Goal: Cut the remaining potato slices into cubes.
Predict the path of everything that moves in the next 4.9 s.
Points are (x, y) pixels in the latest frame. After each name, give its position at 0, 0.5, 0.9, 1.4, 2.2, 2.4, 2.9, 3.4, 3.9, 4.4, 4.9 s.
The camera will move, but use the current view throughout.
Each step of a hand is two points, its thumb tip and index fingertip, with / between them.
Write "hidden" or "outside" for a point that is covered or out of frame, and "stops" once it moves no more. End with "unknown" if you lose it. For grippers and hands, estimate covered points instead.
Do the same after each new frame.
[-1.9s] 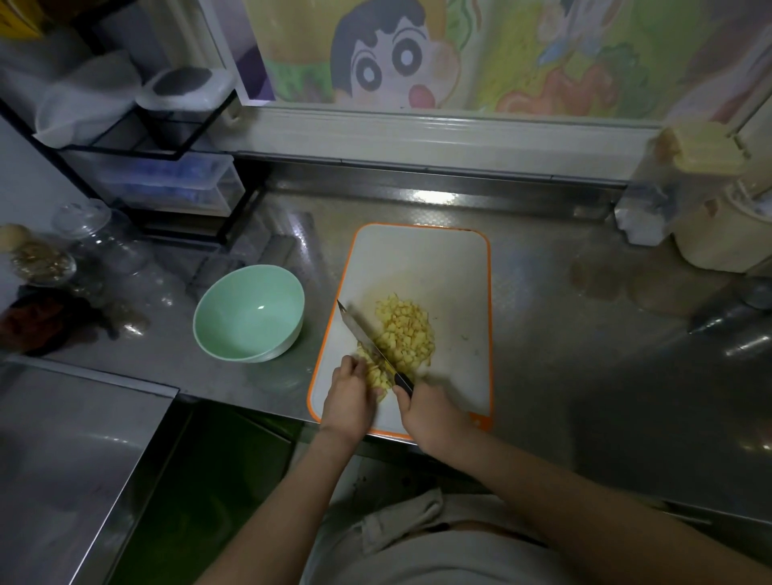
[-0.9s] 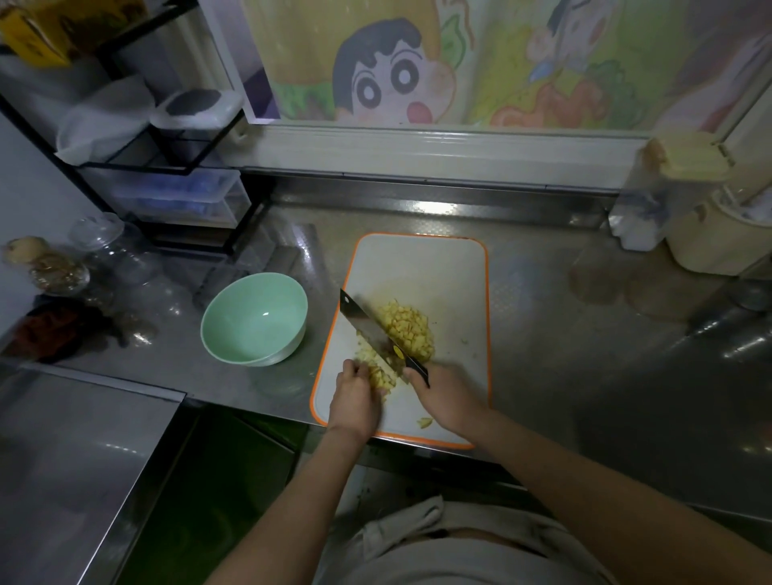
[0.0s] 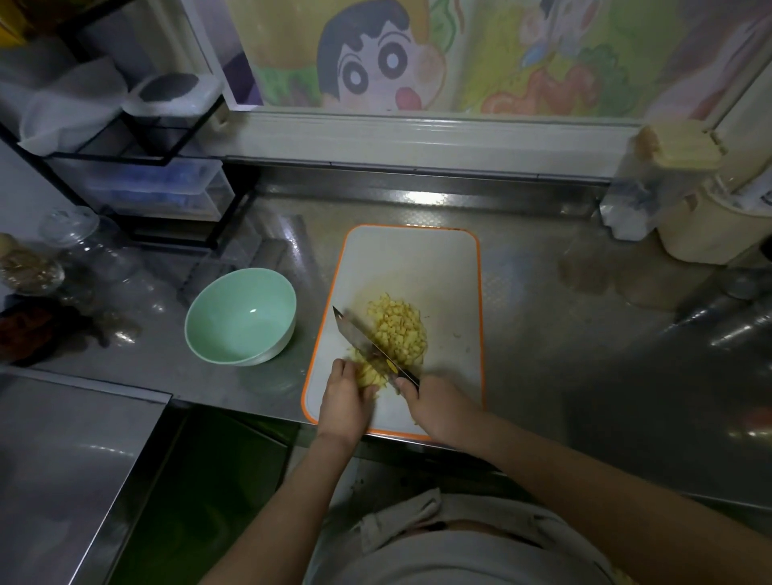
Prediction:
right hand: (395, 374)/(411, 410) (391, 379)/(407, 405) (392, 374)/(401, 397) (398, 361)/(411, 393) (396, 387)/(412, 411) (396, 388)/(411, 414) (389, 385)/(404, 404) (390, 382)/(404, 402) (399, 367)/(414, 395) (397, 372)/(416, 399) (398, 389)/(416, 415)

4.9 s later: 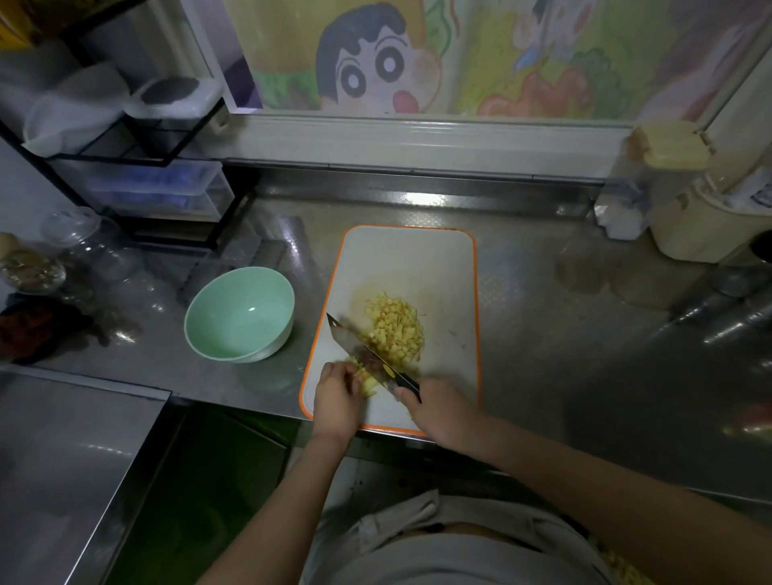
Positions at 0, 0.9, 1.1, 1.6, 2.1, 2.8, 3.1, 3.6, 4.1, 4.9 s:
cleaver with black handle: (374, 362) (366, 362) (365, 357) (375, 346) (373, 360) (370, 363) (367, 360) stops
left hand: (355, 377)/(355, 374) (354, 382)/(357, 382) (354, 385)/(358, 383) (369, 400)/(355, 365) (367, 387)/(352, 371) (358, 387)/(355, 384) (356, 388)/(356, 383) (355, 387)/(356, 381) (357, 386)/(353, 380) (352, 379)/(354, 382)
right hand: (394, 384)/(412, 410) (384, 389)/(399, 404) (388, 383)/(398, 397) (397, 369)/(414, 393) (392, 385)/(410, 410) (388, 390)/(405, 413) (389, 387)/(406, 409) (386, 388)/(401, 404) (394, 375)/(410, 398) (387, 377)/(399, 401)

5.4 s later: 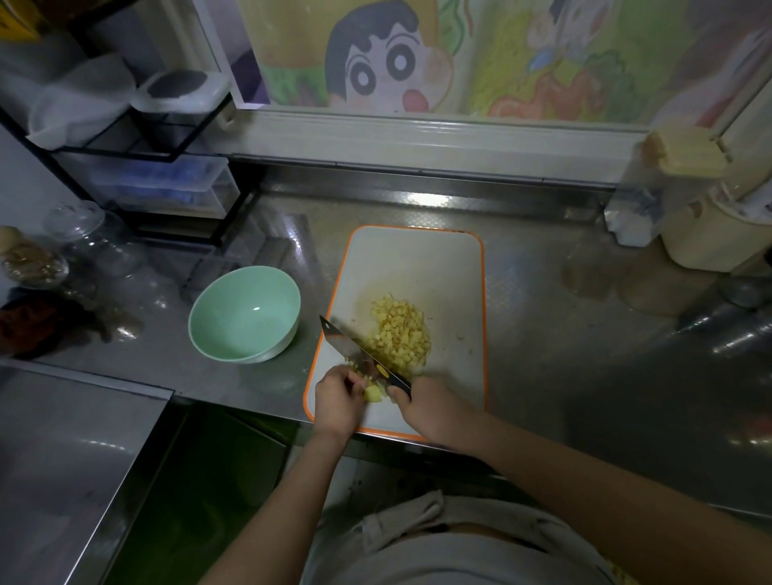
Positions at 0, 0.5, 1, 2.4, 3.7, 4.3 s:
cleaver with black handle: (365, 361) (365, 363) (365, 362) (362, 359) (381, 348) (378, 360)
left hand: (358, 384)/(361, 387) (358, 383)/(360, 385) (357, 387)/(354, 376) (357, 378)/(352, 373) (365, 381)/(359, 369) (354, 376)/(360, 377)

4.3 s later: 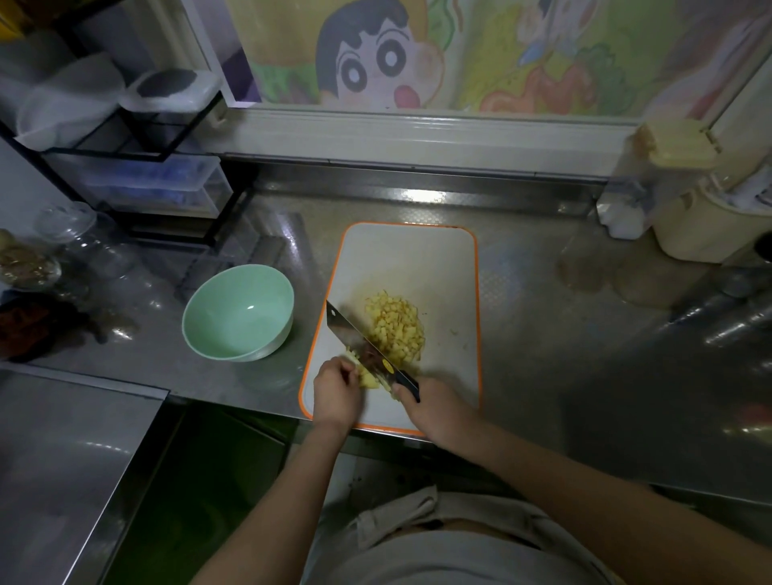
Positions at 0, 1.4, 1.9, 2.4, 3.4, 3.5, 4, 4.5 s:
cleaver with black handle: (372, 356) (365, 350) (365, 355) (360, 360) (359, 349) (355, 349) (357, 364) (348, 363)
left hand: (349, 372)/(354, 373) (350, 372)/(355, 372) (349, 377)/(351, 374) (348, 375)/(349, 377) (352, 379)/(351, 380) (351, 384)/(351, 388) (343, 378)/(342, 388) (347, 383)/(345, 390)
right hand: (393, 383)/(405, 404) (389, 374)/(400, 391) (387, 379)/(400, 401) (382, 388)/(397, 404) (381, 375)/(396, 396) (378, 377)/(393, 395) (376, 389)/(392, 410) (371, 388)/(384, 396)

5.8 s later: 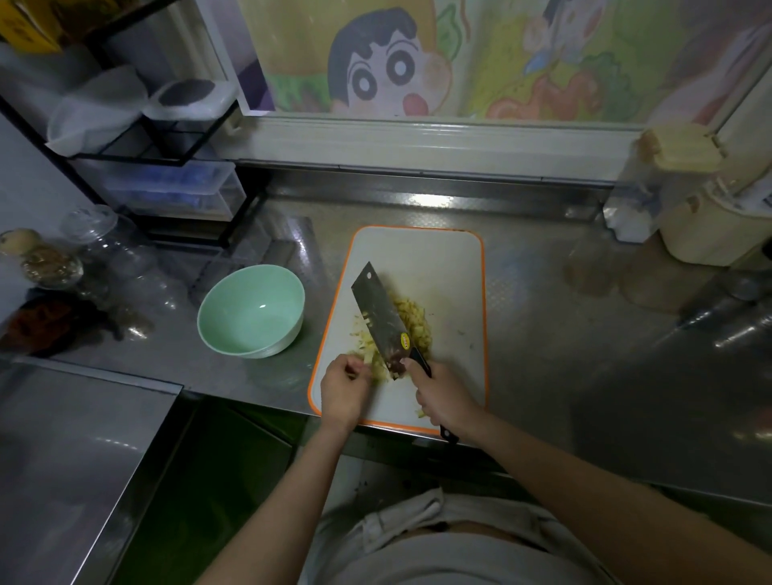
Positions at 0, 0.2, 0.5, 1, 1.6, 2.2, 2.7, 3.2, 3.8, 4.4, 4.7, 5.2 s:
cleaver with black handle: (392, 335) (381, 345) (370, 369) (377, 351) (365, 361) (357, 360) (382, 322) (398, 352) (405, 355) (431, 354) (433, 355) (448, 340)
left hand: (363, 367)/(364, 370) (336, 372)/(340, 379) (327, 375)/(333, 383) (357, 381)/(355, 383) (351, 381)/(352, 396) (351, 382)/(351, 397) (366, 376)/(361, 388) (361, 312)/(369, 308) (413, 352)/(421, 319) (425, 367)/(436, 329) (403, 360)/(399, 321) (372, 309)/(369, 284)
right hand: (403, 359)/(413, 381) (399, 370)/(410, 396) (387, 388)/(400, 413) (394, 377)/(409, 399) (386, 390)/(393, 407) (379, 388)/(388, 394) (400, 354)/(415, 379) (410, 362)/(412, 366) (422, 368)/(429, 362) (445, 372)/(456, 368) (455, 379)/(461, 370) (482, 366)/(483, 378)

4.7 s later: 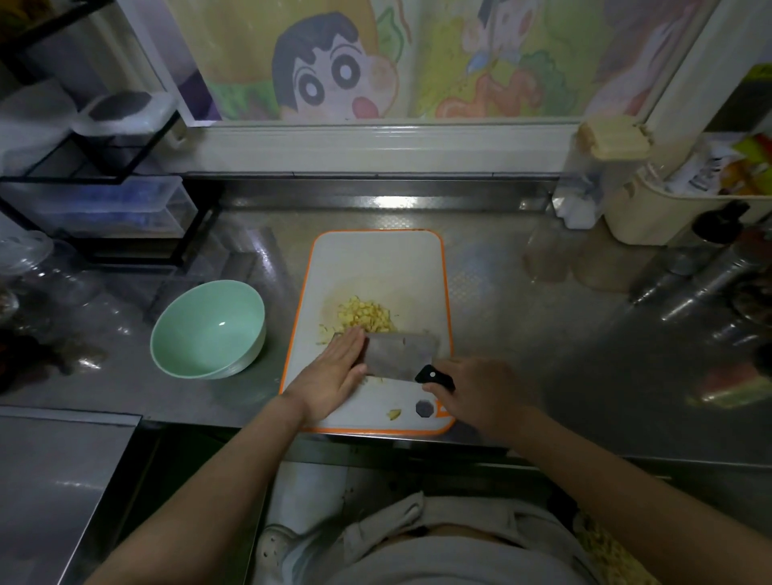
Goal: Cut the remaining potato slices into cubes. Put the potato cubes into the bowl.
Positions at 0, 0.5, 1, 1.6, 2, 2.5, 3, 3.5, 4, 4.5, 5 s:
cleaver with black handle: (398, 357) (411, 341) (442, 348) (410, 363) (405, 355) (410, 346) (386, 331) (320, 335) (276, 326) (283, 324) (358, 279)
mint green bowl: (209, 329) (209, 329) (209, 329) (209, 329) (209, 329) (208, 329) (235, 324) stops
batch of yellow potato cubes: (363, 320) (363, 320) (363, 320) (369, 320) (375, 308) (384, 303) (357, 295) (259, 292) (216, 299) (212, 334) (212, 334)
left hand: (368, 365)/(363, 325) (333, 317)/(329, 292) (328, 351)/(318, 338) (350, 334)/(343, 318) (371, 324)/(367, 306) (306, 323)/(296, 301) (290, 333)/(278, 317) (324, 320)/(320, 282) (270, 322)/(256, 293) (269, 308)/(258, 279) (285, 334)/(285, 299)
right hand: (421, 378)/(427, 368) (446, 363)/(449, 374) (461, 376)/(456, 406) (425, 390)/(425, 415) (419, 380)/(421, 407) (427, 371)/(428, 395) (403, 355)/(409, 381) (336, 338)/(348, 364) (298, 331)/(311, 353) (301, 327)/(320, 348) (380, 304)/(390, 322)

